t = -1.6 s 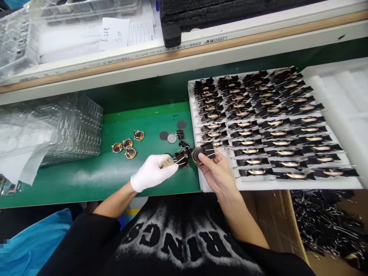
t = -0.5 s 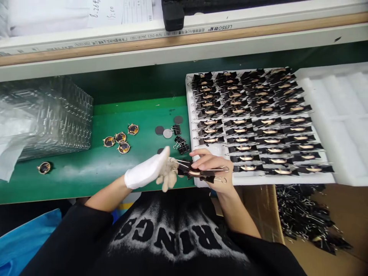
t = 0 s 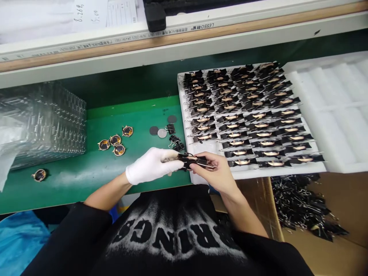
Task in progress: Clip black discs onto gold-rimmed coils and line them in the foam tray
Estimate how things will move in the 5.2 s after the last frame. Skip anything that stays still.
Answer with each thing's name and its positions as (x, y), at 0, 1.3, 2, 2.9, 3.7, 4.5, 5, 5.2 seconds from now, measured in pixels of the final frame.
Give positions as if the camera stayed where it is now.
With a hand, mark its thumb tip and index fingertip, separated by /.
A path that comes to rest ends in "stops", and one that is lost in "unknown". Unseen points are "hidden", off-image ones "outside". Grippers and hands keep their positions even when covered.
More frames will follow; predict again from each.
gold-rimmed coil with black disc and clip: (193, 159) (207, 146) stops
black binder clip: (183, 159) (199, 147) stops
gold-rimmed coil: (127, 131) (127, 131) (132, 136) (183, 158) (180, 159) (186, 157) (195, 149) (194, 151)
black disc: hidden hidden (150, 155) (181, 156) (175, 159) (181, 156) (191, 149) (191, 151)
black binder clip: (170, 129) (170, 129) (170, 129) (170, 130) (175, 149) (179, 162) (198, 143) (197, 143)
left hand: (183, 163)/(175, 170) (191, 154)/(184, 150) (136, 139)/(133, 131) (169, 127)/(162, 130) (171, 157)/(154, 160) (173, 170)/(154, 173) (173, 137)/(165, 145) (168, 138)/(163, 146)
right hand: (189, 165)/(190, 160) (213, 158)/(213, 153) (158, 158)/(153, 150) (181, 156)/(179, 153) (178, 159)/(175, 155) (181, 159)/(180, 157) (193, 150)/(197, 143) (193, 150)/(195, 145)

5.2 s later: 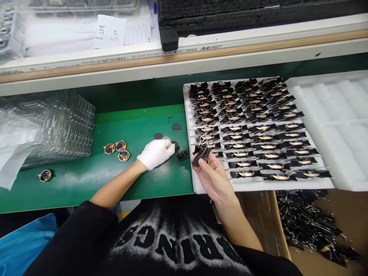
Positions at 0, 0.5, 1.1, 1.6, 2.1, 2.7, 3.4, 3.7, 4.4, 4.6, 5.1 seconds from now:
gold-rimmed coil: (199, 160) (188, 168) (190, 168) (191, 161) (202, 171) (209, 173) (214, 165) stops
black disc: (198, 161) (187, 169) (190, 170) (191, 162) (202, 174) (210, 177) hidden hidden hidden hidden hidden
black binder clip: (202, 153) (193, 161) (199, 161) (199, 154) (213, 169) (219, 176) (223, 165) stops
black binder clip: (175, 146) (181, 156) (180, 160) (182, 168) (188, 174) (201, 173) (205, 165) stops
gold-rimmed coil: (124, 156) (124, 156) (124, 156) (124, 156) (124, 156) (124, 156) (124, 156) (124, 156) (124, 156) (125, 157) (147, 157)
black disc with grey side: (166, 140) (166, 140) (166, 140) (166, 140) (166, 140) (166, 140) (166, 140) (166, 140) (166, 140) (165, 142) (154, 155)
left hand: (173, 145)/(167, 153) (177, 162)/(168, 168) (180, 173)/(164, 172) (178, 179)/(163, 181) (181, 161)/(183, 184) (201, 177)/(199, 175) (209, 168)/(202, 160) (189, 167)/(187, 160) (127, 161)/(114, 146) (133, 161)/(124, 156) (147, 163)/(141, 149)
right hand: (198, 159)/(200, 155) (185, 168)/(186, 155) (190, 170)/(190, 158) (189, 160)/(192, 156) (196, 173)/(205, 165) (220, 180)/(224, 167) (226, 178)/(228, 172) (221, 175)/(221, 169) (167, 164)/(160, 151) (160, 157)/(160, 143) (154, 159)/(151, 153)

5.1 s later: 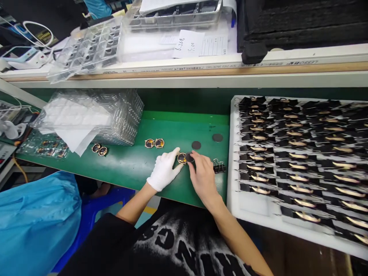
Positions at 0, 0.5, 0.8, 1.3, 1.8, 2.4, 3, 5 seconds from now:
gold-rimmed coil: (182, 158) (183, 159) (185, 163) (202, 180) (249, 198) (246, 193) (242, 198) hidden
black disc with grey side: (190, 158) (183, 159) (185, 162) (202, 180) (244, 195) (240, 194) (237, 198) hidden
black binder clip: (219, 168) (219, 168) (219, 168) (219, 168) (220, 166) (236, 177) (227, 181) hidden
left hand: (180, 164)/(178, 149) (182, 167)/(180, 150) (183, 167)/(184, 152) (200, 181)/(196, 181) (221, 158)/(211, 162) (232, 176)/(221, 183) (223, 187)/(210, 184) unknown
right hand: (191, 163)/(188, 156) (187, 165)/(191, 151) (189, 164)/(190, 154) (201, 186)/(201, 177) (250, 199)/(244, 194) (244, 198)/(242, 192) (242, 202)/(239, 194) (322, 241)/(360, 249)

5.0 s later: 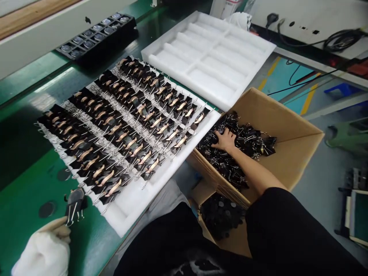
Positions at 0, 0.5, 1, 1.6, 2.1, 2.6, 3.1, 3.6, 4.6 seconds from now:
gold-rimmed coil: hidden (75, 196) (77, 194) hidden hidden hidden (71, 210) (31, 238) outside
black disc with grey side: hidden (76, 195) (78, 193) hidden hidden hidden hidden (32, 237) outside
black binder clip: hidden (75, 205) (77, 205) (77, 210) (77, 213) (77, 213) (77, 213) (42, 248) outside
handful of black binder clips: (221, 141) (221, 137) (259, 137) (4, 273) (51, 258) stops
black binder clip: hidden hidden hidden hidden hidden (17, 235) outside outside outside
right hand: (209, 145)/(216, 131) (208, 145)/(215, 136) (250, 121)/(259, 129) outside (10, 249)/outside (24, 239)/outside (72, 220)/(69, 198) (23, 255)/(27, 238) outside

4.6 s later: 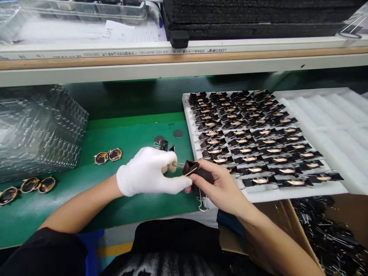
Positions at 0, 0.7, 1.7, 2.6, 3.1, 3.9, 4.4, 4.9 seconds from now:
gold-rimmed coil: (202, 177) (209, 177) (249, 208) (229, 179) (231, 182) (228, 182) stops
black disc with grey side: (203, 177) (209, 178) (249, 207) hidden hidden hidden hidden hidden
black binder clip: (200, 192) (223, 176) (264, 209) (241, 179) (241, 181) (239, 181) stops
black binder clip: (190, 169) (197, 177) (231, 204) (215, 179) (219, 183) (216, 183) (216, 186) (216, 186)
left hand: (184, 179)/(168, 174) (187, 184)/(168, 185) (233, 211)/(229, 192) (222, 184)/(210, 179) (223, 187)/(210, 184) (214, 188)/(206, 183) (164, 177)/(164, 165) (109, 167)/(105, 153)
right hand: (188, 174)/(188, 175) (205, 184)/(197, 164) (258, 212)/(246, 206) (249, 185)/(247, 186) (247, 185)/(247, 187) (246, 184)/(249, 181) (225, 193)/(224, 193) (173, 195)/(167, 194)

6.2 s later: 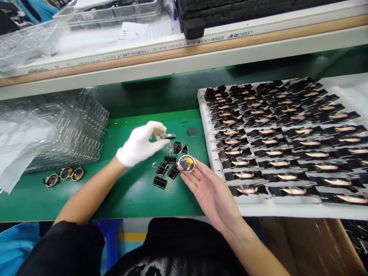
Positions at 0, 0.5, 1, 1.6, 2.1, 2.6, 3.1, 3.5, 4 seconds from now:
gold-rimmed coil: (186, 163) (192, 172) (197, 176) (198, 175) (218, 166) (214, 169) (220, 166) (203, 174) (200, 179)
black disc: (168, 136) (192, 169) (197, 175) (200, 177) (219, 167) (215, 170) (220, 166) (204, 176) (201, 181)
black binder clip: (177, 146) (177, 146) (180, 140) (197, 165) (196, 162) (202, 172) (209, 173) (199, 187) (197, 187)
black binder clip: (185, 150) (185, 150) (185, 150) (185, 150) (185, 150) (185, 150) (185, 148) (198, 154) (200, 159)
left hand: (168, 139)/(164, 134) (179, 172)/(179, 171) (179, 135)/(163, 144) (187, 176)/(170, 168) (182, 168)/(167, 173) (187, 178)/(173, 181) (188, 153)/(177, 151) (191, 154)/(177, 161) (197, 167)/(174, 169)
right hand: (202, 167)/(191, 156) (191, 173)/(188, 163) (199, 175)/(195, 170) (197, 178)/(198, 171) (218, 168)/(217, 160) (212, 170)/(210, 163) (223, 160)/(215, 159) (204, 175)/(202, 168) (199, 183)/(200, 175)

